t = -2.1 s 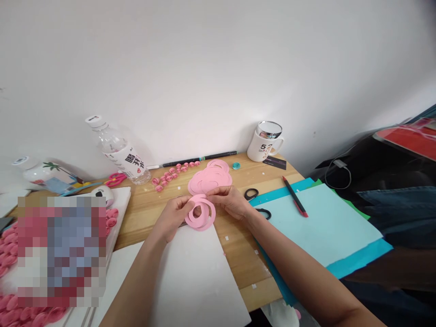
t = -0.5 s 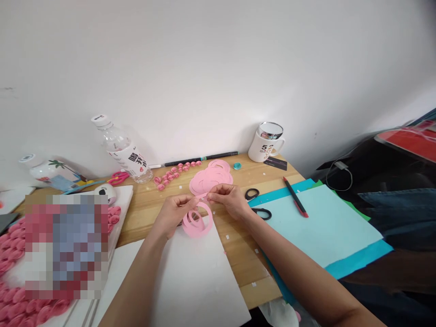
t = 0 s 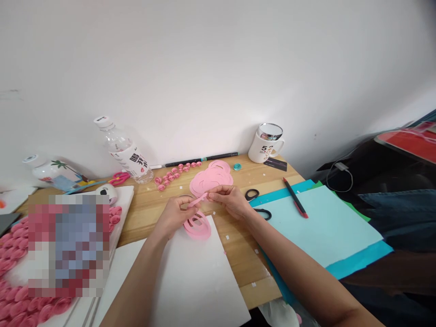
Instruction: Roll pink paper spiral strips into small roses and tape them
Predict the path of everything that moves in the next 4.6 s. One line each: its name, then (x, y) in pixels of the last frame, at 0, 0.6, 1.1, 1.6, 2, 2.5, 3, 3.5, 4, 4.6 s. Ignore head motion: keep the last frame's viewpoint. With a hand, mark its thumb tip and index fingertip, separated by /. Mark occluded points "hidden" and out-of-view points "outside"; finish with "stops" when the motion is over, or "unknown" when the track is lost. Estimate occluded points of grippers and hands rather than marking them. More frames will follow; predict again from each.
pink paper spiral strip: (198, 221) (203, 210) (205, 208) (204, 203) (205, 204) (216, 222) (210, 216) stops
left hand: (204, 207)/(202, 207) (203, 203)/(199, 206) (204, 199)/(205, 204) (195, 196)/(202, 191) (192, 192)/(194, 200) (207, 198)/(208, 198) (206, 195)/(208, 203) (207, 197)/(206, 210) (206, 197)/(203, 212) (205, 197)/(202, 214)
right hand: (211, 195)/(211, 193) (212, 197)/(212, 193) (215, 204)/(215, 199) (228, 206)/(229, 200) (242, 192)/(240, 189) (212, 197)/(213, 191) (213, 192)/(212, 190) (213, 195)/(212, 189) (212, 194)/(211, 192) (211, 197)/(211, 193)

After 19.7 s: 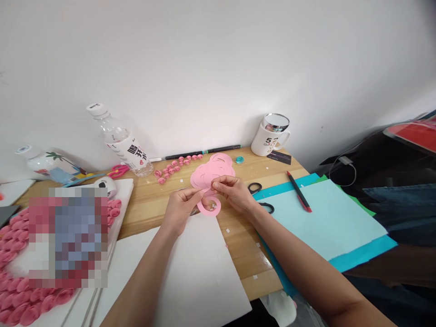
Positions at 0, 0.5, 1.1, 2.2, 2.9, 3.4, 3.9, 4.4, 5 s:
pink paper spiral strip: (209, 203) (209, 203) (208, 201) (208, 198) (209, 197) (210, 200) (209, 199) (211, 193) (211, 198)
left hand: (206, 192)/(207, 203) (209, 192)/(208, 205) (207, 192)/(206, 205) (207, 191)/(209, 197) (207, 192)/(209, 197) (208, 194)/(212, 196) (208, 193)/(211, 195) (213, 197)/(215, 195) (210, 193)/(211, 194)

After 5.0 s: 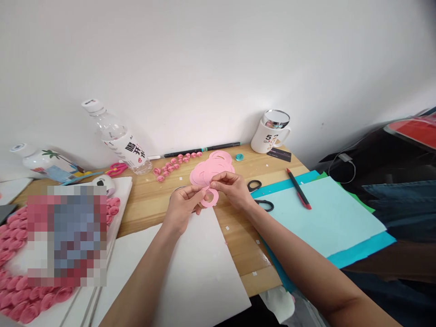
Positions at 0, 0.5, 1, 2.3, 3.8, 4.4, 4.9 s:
right hand: (212, 184)/(214, 182) (213, 186)/(214, 182) (212, 184)/(209, 180) (213, 182)/(210, 178) (210, 190)/(212, 185) (210, 189)/(209, 184) (209, 195)/(211, 186)

